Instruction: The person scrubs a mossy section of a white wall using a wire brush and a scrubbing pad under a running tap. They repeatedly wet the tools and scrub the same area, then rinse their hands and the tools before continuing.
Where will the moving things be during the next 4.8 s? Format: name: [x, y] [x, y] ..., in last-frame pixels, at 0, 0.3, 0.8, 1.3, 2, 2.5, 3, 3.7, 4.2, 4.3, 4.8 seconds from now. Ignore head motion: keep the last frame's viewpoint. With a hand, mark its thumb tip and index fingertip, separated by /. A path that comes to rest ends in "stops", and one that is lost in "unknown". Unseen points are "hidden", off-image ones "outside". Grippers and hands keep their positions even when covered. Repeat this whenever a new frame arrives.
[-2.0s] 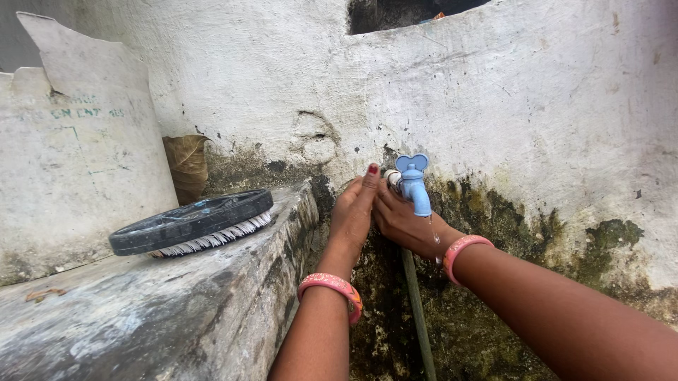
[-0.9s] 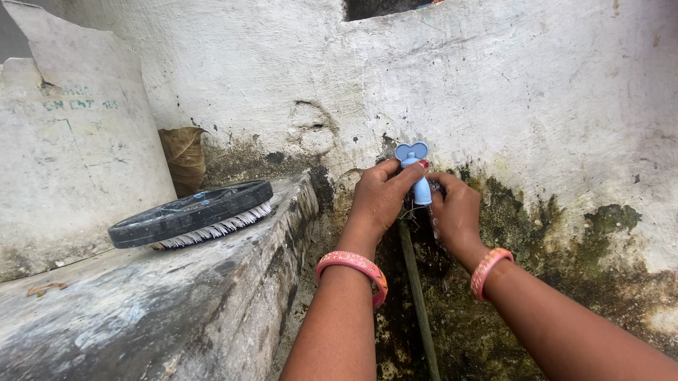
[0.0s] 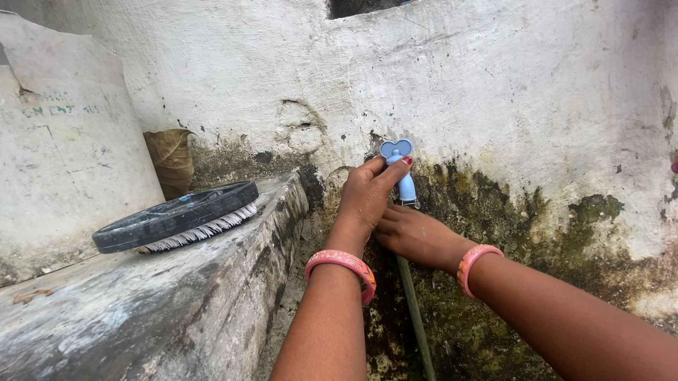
steel wool scrubbing pad: [409, 216] [405, 224] [415, 206] hidden hidden hidden [411, 241] [407, 224] [406, 237] hidden hidden
right hand: [394, 236]/[379, 227] [395, 257]/[389, 243] [427, 212]/[412, 200] [397, 245]/[383, 228] [388, 249]/[381, 238] [403, 247]/[392, 232] [413, 252]/[413, 243] [401, 249]/[398, 238] [409, 262]/[400, 251] [402, 246]/[399, 240] [412, 293]/[403, 279]

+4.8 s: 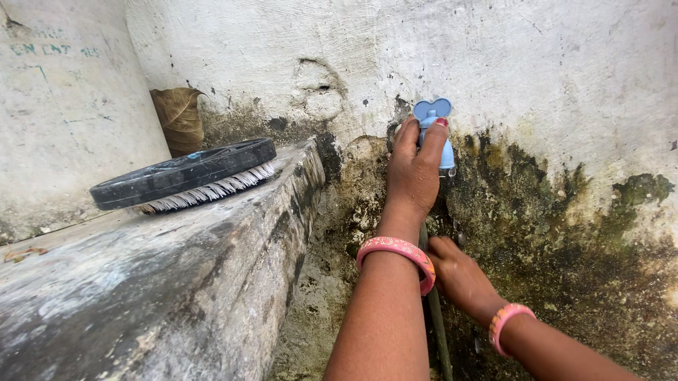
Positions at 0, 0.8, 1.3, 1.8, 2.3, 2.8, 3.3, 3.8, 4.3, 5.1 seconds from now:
steel wool scrubbing pad: hidden hidden hidden hidden hidden [435, 207] [428, 224] [429, 277] [433, 307] [440, 323]
left hand: [439, 126]/[444, 128] [438, 122]/[443, 124] [442, 121]/[435, 112] [442, 124]/[444, 119] [439, 120]/[445, 117] [439, 119]/[436, 113] [440, 120]/[450, 124] [438, 122]/[446, 122] [438, 121]/[448, 120] [438, 122]/[444, 115]
right hand: [433, 273]/[423, 258] [425, 228]/[421, 218] [429, 292]/[418, 275] [406, 292]/[391, 264] [429, 227]/[428, 215] [431, 215]/[434, 200] [432, 241]/[436, 231] [430, 284]/[432, 279] [431, 318]/[430, 308] [445, 343]/[437, 328]

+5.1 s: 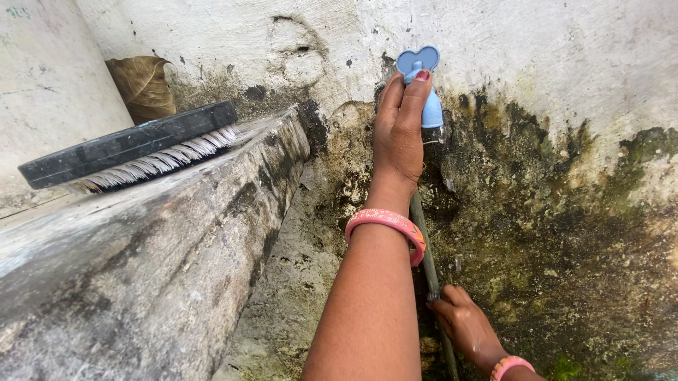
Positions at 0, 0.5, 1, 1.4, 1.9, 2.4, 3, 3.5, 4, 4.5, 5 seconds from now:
steel wool scrubbing pad: [433, 297] [433, 276] [434, 254] [434, 234] [435, 233] [426, 185] [416, 193] [386, 194] [376, 141] [404, 151] [407, 156]
left hand: [420, 77]/[429, 72] [419, 76]/[431, 83] [420, 77]/[431, 77] [422, 76]/[431, 74] [424, 75]/[435, 71] [416, 77]/[420, 70] [397, 176]/[395, 162] [383, 205]/[380, 186] [372, 154]/[364, 145] [391, 159]/[391, 144] [392, 168]/[398, 150]
right hand: [438, 316]/[430, 302] [408, 221]/[406, 208] [417, 200]/[410, 185] [433, 265]/[420, 254] [439, 266]/[420, 255] [413, 234]/[406, 217] [425, 218]/[414, 191] [442, 191]/[440, 163] [448, 129]/[444, 118] [448, 149]/[435, 116] [449, 167]/[439, 138]

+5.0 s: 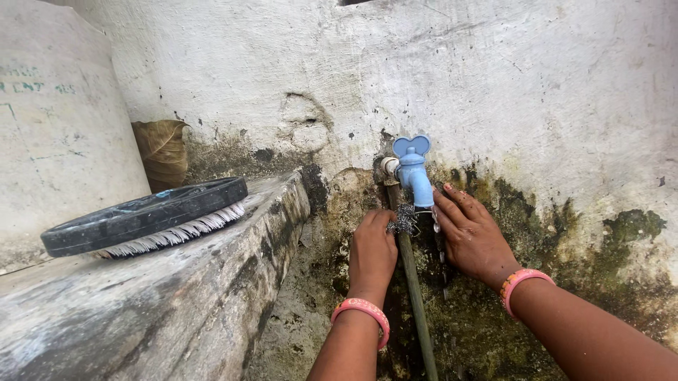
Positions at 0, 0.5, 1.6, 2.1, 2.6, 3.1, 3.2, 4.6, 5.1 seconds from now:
steel wool scrubbing pad: [403, 220] [406, 220] [386, 188] [384, 188] [385, 188] [407, 248] [412, 254] [442, 174] [426, 169]
left hand: [388, 231]/[394, 214] [396, 230]/[397, 214] [387, 201]/[385, 191] [384, 196]/[381, 187] [386, 195]/[382, 186] [408, 256]/[393, 250] [413, 257]/[401, 251] [374, 210]/[368, 184] [387, 198]/[382, 155]
right hand: [442, 231]/[433, 203] [446, 234]/[432, 202] [452, 246]/[430, 207] [448, 247]/[424, 210] [449, 250]/[423, 209] [423, 264]/[415, 223] [419, 274]/[405, 234] [441, 178]/[444, 168] [413, 161]/[396, 155]

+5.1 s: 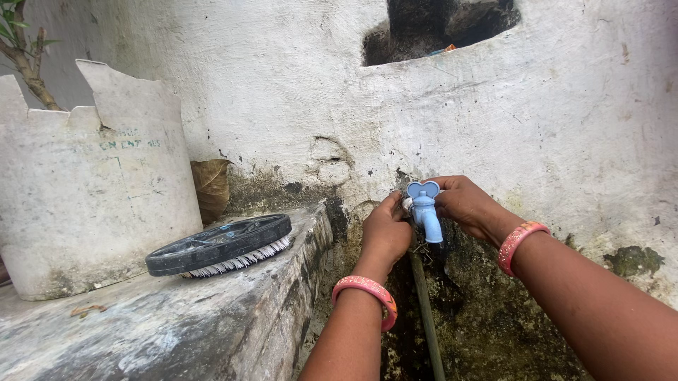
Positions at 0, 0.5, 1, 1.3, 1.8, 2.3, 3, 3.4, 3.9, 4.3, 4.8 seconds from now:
steel wool scrubbing pad: [435, 206] [421, 202] [408, 198] [406, 202] hidden hidden hidden hidden hidden [475, 234] [451, 252]
left hand: [402, 229]/[397, 191] [416, 224]/[394, 187] [407, 234]/[401, 188] [403, 238]/[397, 191] [398, 187]/[399, 182] [433, 182]/[433, 165] [433, 183]/[408, 160] [435, 184]/[418, 160] [438, 183]/[425, 165] [439, 187]/[429, 169] [438, 191]/[424, 165]
right hand: [424, 199]/[409, 192] [425, 194]/[412, 187] [431, 194]/[414, 186] [424, 192]/[412, 190] [430, 199]/[420, 193] [428, 186]/[418, 190] [426, 188]/[423, 190] [425, 189]/[422, 186] [435, 239]/[436, 223] [473, 235]/[474, 229] [418, 302]/[415, 286]

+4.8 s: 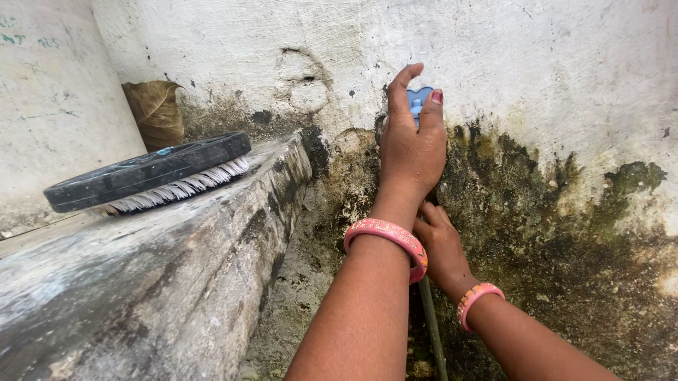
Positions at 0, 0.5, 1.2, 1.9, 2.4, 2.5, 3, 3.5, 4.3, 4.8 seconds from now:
steel wool scrubbing pad: [447, 185] [422, 207] hidden hidden hidden [441, 358] [448, 352] [455, 346] [447, 317] [442, 297]
left hand: [434, 98]/[416, 69] [409, 200]/[391, 185] [418, 246]/[423, 256] [421, 272]/[424, 271] stops
right hand: [411, 244]/[406, 227] [418, 228]/[411, 216] [436, 327]/[430, 311] [438, 341]/[440, 328] outside outside/[444, 375] outside outside/[443, 368] outside/[444, 380] [433, 334]/[432, 316]

